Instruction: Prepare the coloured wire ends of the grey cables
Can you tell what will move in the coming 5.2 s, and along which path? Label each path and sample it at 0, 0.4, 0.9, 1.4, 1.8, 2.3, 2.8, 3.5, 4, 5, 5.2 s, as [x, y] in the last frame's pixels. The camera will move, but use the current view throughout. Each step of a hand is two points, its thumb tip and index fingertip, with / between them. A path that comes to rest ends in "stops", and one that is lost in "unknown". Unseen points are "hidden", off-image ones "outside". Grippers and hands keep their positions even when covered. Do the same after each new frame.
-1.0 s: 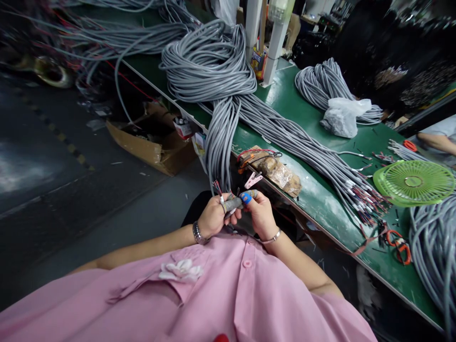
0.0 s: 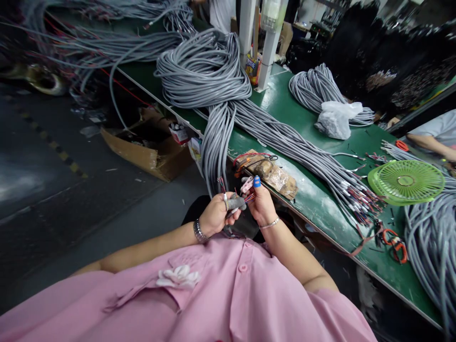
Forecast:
bunch of grey cables with coloured wire ends: [227, 196] [225, 196] [223, 198] [224, 198] [223, 203] [223, 203] [223, 203] [220, 203] [221, 197] stops
left hand: [244, 200]/[240, 206] [241, 201]/[239, 207] [239, 199]/[239, 206] [240, 199]/[239, 205] [239, 208]/[236, 216] [239, 207]/[237, 216] [236, 208]/[235, 215] [235, 204]/[232, 211] [236, 199]/[235, 206] [236, 198]/[235, 203] [236, 196]/[235, 202]
right hand: [257, 177]/[246, 182] [260, 176]/[248, 181] [257, 179]/[247, 183] [256, 178]/[246, 181] [245, 204]/[243, 203] [240, 203]/[241, 203] [237, 202]/[240, 202] [239, 199]/[240, 202] [259, 178]/[245, 185] [258, 178]/[248, 184] [257, 178]/[248, 182]

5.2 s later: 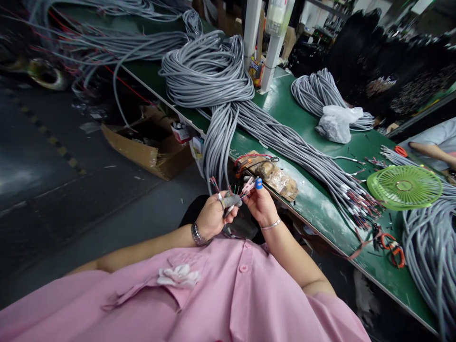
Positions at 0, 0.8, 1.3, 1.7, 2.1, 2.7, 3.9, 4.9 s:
bunch of grey cables with coloured wire ends: [223, 196] [223, 207] [221, 202] [224, 197] [226, 197] [223, 200] stops
left hand: [237, 197]/[236, 202] [241, 214]/[237, 220] [235, 205]/[232, 213] [240, 200]/[238, 206] [242, 199]/[240, 206] [238, 203]/[235, 210] [238, 198]/[235, 205] [235, 199]/[233, 204]
right hand: [258, 178]/[249, 183] [239, 205]/[240, 205] [242, 201]/[242, 204] [259, 177]/[249, 184] [258, 179]/[250, 184] [262, 179]/[245, 188] [256, 182]/[249, 190] [256, 181]/[247, 185]

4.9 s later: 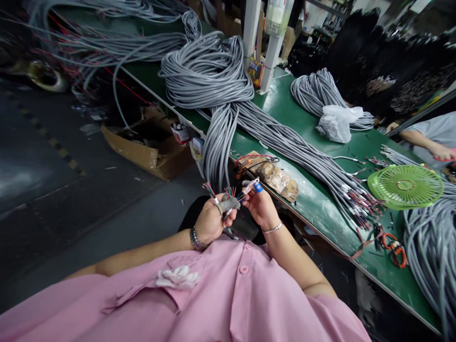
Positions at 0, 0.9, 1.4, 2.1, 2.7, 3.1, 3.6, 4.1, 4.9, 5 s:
left hand: [235, 200]/[234, 205] [237, 207]/[234, 216] [235, 205]/[234, 210] [239, 197]/[237, 204] [241, 199]/[239, 205] [237, 201]/[235, 207] [241, 199]/[237, 205] [241, 199]/[236, 206] [233, 203]/[230, 210] [234, 203]/[231, 210]
right hand: [257, 182]/[247, 186] [241, 202]/[243, 204] [242, 199]/[242, 204] [256, 183]/[250, 191] [261, 177]/[250, 184] [257, 180]/[248, 183] [260, 181]/[246, 188] [259, 176]/[250, 183] [252, 193]/[242, 199] [259, 185]/[246, 191]

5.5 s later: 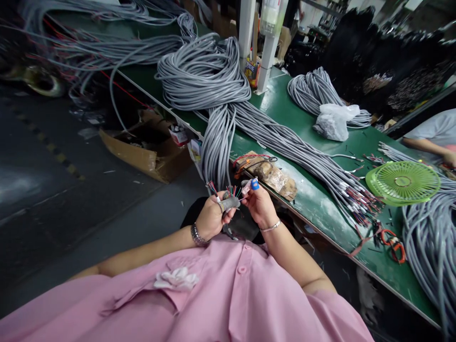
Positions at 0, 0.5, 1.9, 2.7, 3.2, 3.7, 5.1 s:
bunch of grey cables with coloured wire ends: [222, 198] [221, 199] [219, 203] [222, 201] [220, 195] [221, 197] [227, 225]
left hand: [236, 198]/[232, 206] [235, 200]/[231, 207] [232, 204]/[231, 208] [235, 201]/[234, 205] [236, 194]/[234, 199] [236, 196]/[233, 200] [239, 231]/[239, 233]
right hand: [253, 180]/[248, 187] [259, 181]/[246, 189] [260, 189]/[251, 197] [265, 177]/[246, 186] [256, 182]/[248, 188] [258, 176]/[248, 181] [240, 238]/[239, 224]

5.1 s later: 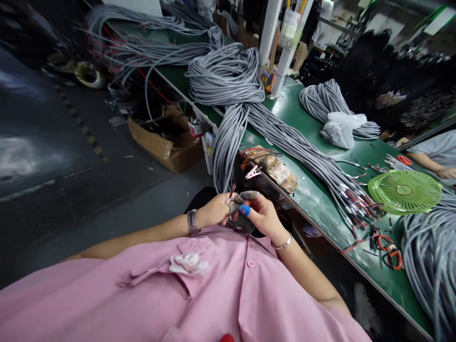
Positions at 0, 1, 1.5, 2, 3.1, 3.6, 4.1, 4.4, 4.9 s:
bunch of grey cables with coloured wire ends: [231, 200] [229, 188] [230, 186] [229, 188] [230, 188] [229, 189] [229, 190] [229, 190] [227, 186]
left hand: [240, 209]/[240, 212] [240, 191]/[238, 197] [239, 187]/[237, 194] [236, 191]/[235, 196] [239, 192]/[235, 197] [238, 195]/[235, 199] [238, 194]/[235, 200] [239, 193]/[234, 200] [236, 187]/[231, 192]
right hand: [241, 211]/[242, 200] [244, 189]/[244, 190] [244, 186]/[244, 188] [241, 187]/[242, 186] [242, 188]/[243, 189] [239, 186]/[238, 186] [239, 186]/[238, 186] [240, 186]/[240, 188] [264, 177]/[252, 183]

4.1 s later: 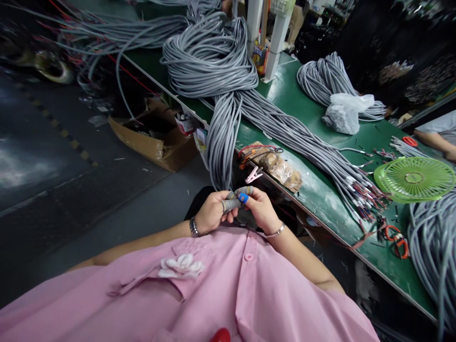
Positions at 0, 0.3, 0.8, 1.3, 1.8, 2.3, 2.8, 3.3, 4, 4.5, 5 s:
bunch of grey cables with coloured wire ends: [229, 199] [229, 199] [226, 195] [235, 188] [234, 190] [232, 190] [235, 190] [232, 192] [231, 195] stops
left hand: [239, 203]/[236, 209] [240, 201]/[236, 209] [236, 196]/[232, 201] [243, 189]/[242, 194] [244, 193]/[241, 197] [242, 190]/[239, 195] [245, 191]/[243, 194] [241, 191]/[238, 196] [240, 198]/[239, 201] [240, 198]/[239, 203] [242, 199]/[241, 205]
right hand: [240, 195]/[238, 193] [240, 194]/[240, 195] [265, 180]/[254, 187] [266, 170]/[250, 178] [268, 167]/[252, 175] [258, 171]/[251, 176] [259, 170]/[252, 176] [260, 171]/[252, 177] [242, 190]/[245, 192] stops

